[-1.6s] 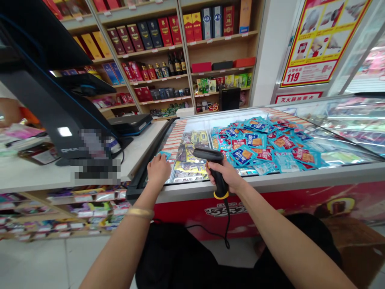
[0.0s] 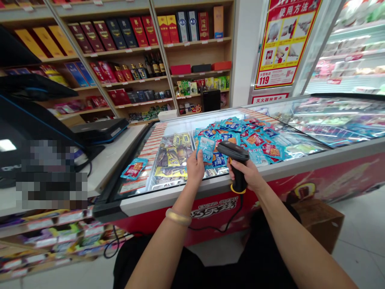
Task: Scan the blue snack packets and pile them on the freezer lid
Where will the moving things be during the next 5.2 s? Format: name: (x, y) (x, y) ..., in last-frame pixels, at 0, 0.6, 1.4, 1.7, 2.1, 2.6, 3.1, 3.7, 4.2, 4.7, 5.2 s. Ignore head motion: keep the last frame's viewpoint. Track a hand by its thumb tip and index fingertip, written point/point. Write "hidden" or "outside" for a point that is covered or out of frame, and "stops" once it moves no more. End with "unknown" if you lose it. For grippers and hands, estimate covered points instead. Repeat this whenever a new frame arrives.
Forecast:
black and yellow barcode scanner: (237, 161) (233, 160) (200, 168) (184, 172) (189, 169) (240, 164) (240, 164) (223, 166) (221, 166) (191, 172) (186, 173)
blue snack packet: (206, 149) (208, 148) (143, 162) (136, 165) (134, 165) (134, 165) (134, 165) (134, 165) (134, 165) hidden hidden
blue snack packet: hidden hidden hidden hidden hidden (195, 162) (203, 152) (189, 152) (189, 151) (138, 163) (136, 160)
left hand: (201, 149)/(205, 153) (206, 150)/(208, 148) (148, 161)/(150, 153) (145, 172)/(141, 162) (149, 166)/(142, 155) (217, 169)/(214, 152) (200, 154)/(203, 152) (187, 151)/(191, 153) (188, 151)/(191, 153) (140, 167)/(140, 156) (145, 169)/(139, 160)
right hand: (230, 161)/(229, 163) (227, 161)/(226, 164) (192, 167)/(194, 171) (174, 170)/(177, 175) (181, 166)/(183, 170) (234, 161)/(232, 163) (234, 162)/(233, 165) (213, 167)/(218, 174) (211, 168)/(217, 175) (181, 172)/(186, 177) (176, 171)/(179, 175)

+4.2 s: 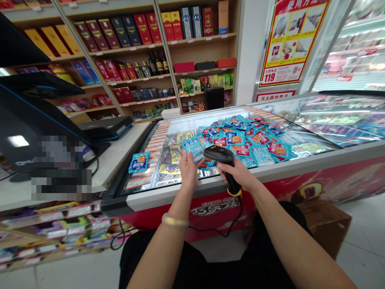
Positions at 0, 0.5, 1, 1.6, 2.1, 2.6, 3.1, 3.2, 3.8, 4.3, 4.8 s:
black and yellow barcode scanner: (226, 164) (196, 170) (190, 170) (235, 158) (234, 159) (228, 163) (229, 163) (228, 163) (192, 170) (201, 164) (232, 160)
blue snack packet: (194, 149) (143, 159) (140, 157) stops
blue snack packet: hidden hidden hidden (209, 160) (195, 154) (199, 153) (200, 153) (199, 153) (153, 161) (150, 157) (150, 157)
left hand: (193, 149)/(196, 151) (145, 163)/(145, 153) (149, 166)/(144, 157) (211, 167)/(209, 150) (197, 154)/(199, 151) (200, 157)/(200, 158) (200, 157)/(200, 158) (199, 157)/(200, 157) (159, 164)/(154, 157) (169, 160)/(161, 149) (200, 171)/(206, 157)
right hand: (216, 165)/(221, 173) (185, 169)/(190, 174) (181, 168)/(184, 172) (227, 155)/(228, 159) (227, 157)/(227, 160) (220, 165)/(221, 168) (220, 166)/(222, 170) (220, 166)/(222, 170) (182, 172)/(189, 175) (192, 164)/(195, 169) (224, 159)/(225, 163)

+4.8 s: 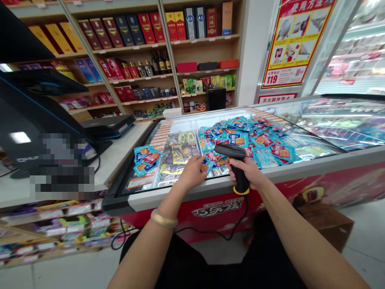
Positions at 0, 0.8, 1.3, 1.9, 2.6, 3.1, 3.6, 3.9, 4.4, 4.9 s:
black and yellow barcode scanner: (236, 161) (227, 164) (221, 164) (180, 168) (215, 161) (246, 158) (244, 158) (234, 161) (229, 165) (213, 166)
blue snack packet: (206, 165) (192, 153) (193, 154) (142, 158) stops
blue snack packet: hidden hidden hidden hidden hidden (214, 147) (207, 147) (203, 148) (200, 149) (169, 148)
left hand: (202, 172)/(208, 158) (190, 161)/(193, 160) (192, 162)/(195, 159) (149, 167)/(145, 156) (176, 159)/(171, 146) (228, 155)/(218, 142) (202, 146)/(206, 143) (202, 150)/(199, 150) (199, 149)/(198, 150) (168, 155)/(168, 147)
right hand: (228, 160)/(228, 164) (219, 166)/(220, 171) (213, 166)/(216, 171) (170, 166)/(175, 172) (206, 159)/(209, 166) (239, 154)/(239, 160) (237, 155)/(236, 161) (226, 159)/(227, 165) (219, 167)/(223, 171) (202, 169)/(209, 174)

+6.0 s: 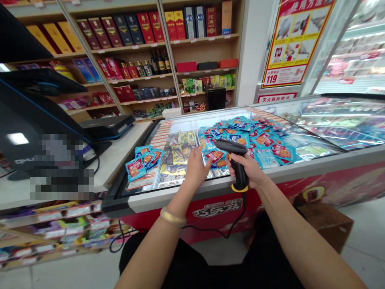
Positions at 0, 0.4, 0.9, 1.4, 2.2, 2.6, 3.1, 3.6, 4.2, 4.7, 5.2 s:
black and yellow barcode scanner: (236, 157) (246, 157) (244, 160) (244, 162) (191, 170) (191, 170) (221, 161) (246, 157) (234, 161) (232, 163) (208, 164)
blue snack packet: (212, 157) (214, 156) (210, 148) (213, 149) (131, 175) (135, 175) (142, 177) stops
blue snack packet: hidden hidden hidden hidden hidden hidden hidden (215, 163) (202, 153) (202, 154) (140, 157)
left hand: (209, 158)/(203, 145) (217, 157)/(210, 147) (215, 150)/(213, 149) (216, 153)/(216, 152) (149, 173)/(134, 165) (149, 171)/(139, 162) (178, 160)/(164, 145) (220, 169)/(215, 154) (193, 146)/(202, 149) (194, 146)/(203, 149) (153, 161)/(141, 151)
right hand: (229, 155)/(228, 159) (239, 155)/(238, 159) (237, 159)/(236, 163) (237, 162)/(237, 165) (182, 170)/(186, 177) (182, 169)/(186, 176) (213, 160)/(214, 165) (240, 155)/(238, 159) (228, 161)/(227, 165) (224, 163)/(225, 168) (198, 163)/(200, 167)

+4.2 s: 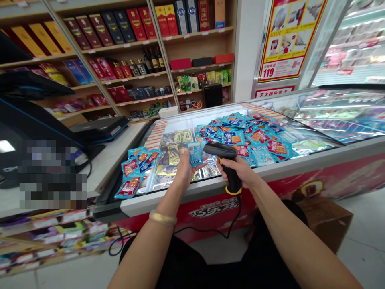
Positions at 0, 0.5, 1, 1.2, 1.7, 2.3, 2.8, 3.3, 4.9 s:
black and yellow barcode scanner: (227, 161) (225, 162) (200, 164) (189, 167) (195, 164) (262, 153) (262, 153) (246, 151) (209, 159)
blue snack packet: (195, 153) (195, 154) (132, 160) (136, 161) stops
blue snack packet: hidden hidden hidden hidden hidden hidden (228, 144) (216, 152) (157, 148)
left hand: (186, 147)/(196, 148) (187, 146)/(197, 149) (146, 163)/(134, 153) (150, 169)/(146, 158) (155, 158)/(146, 148) (233, 146)/(231, 130) (230, 149)/(226, 141) (214, 162)/(216, 143) (160, 151)/(160, 142)
right hand: (220, 161)/(221, 164) (217, 163)/(219, 167) (190, 164)/(193, 168) (179, 167)/(182, 170) (186, 162)/(189, 167) (256, 149)/(253, 154) (256, 149)/(253, 153) (240, 148)/(239, 153) (201, 157)/(203, 162)

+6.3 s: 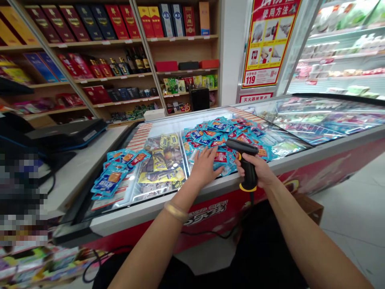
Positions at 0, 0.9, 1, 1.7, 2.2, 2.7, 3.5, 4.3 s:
black and yellow barcode scanner: (246, 158) (224, 154) (224, 155) (219, 162) (199, 166) (167, 176) (228, 155) (223, 163)
blue snack packet: (202, 156) (187, 151) (187, 150) (186, 150) (143, 155) (113, 171) stops
left hand: (221, 167)/(218, 148) (186, 148)/(189, 151) (190, 150)/(190, 152) (185, 149)/(186, 148) (143, 162)/(144, 151) (127, 178)/(125, 166) (202, 168)/(191, 160) (195, 160)/(191, 158)
right hand: (241, 155)/(238, 158) (219, 149)/(216, 154) (219, 151)/(216, 155) (211, 160)/(213, 164) (191, 165)/(191, 168) (155, 174)/(160, 178) (221, 152)/(219, 156) (217, 163)/(216, 166)

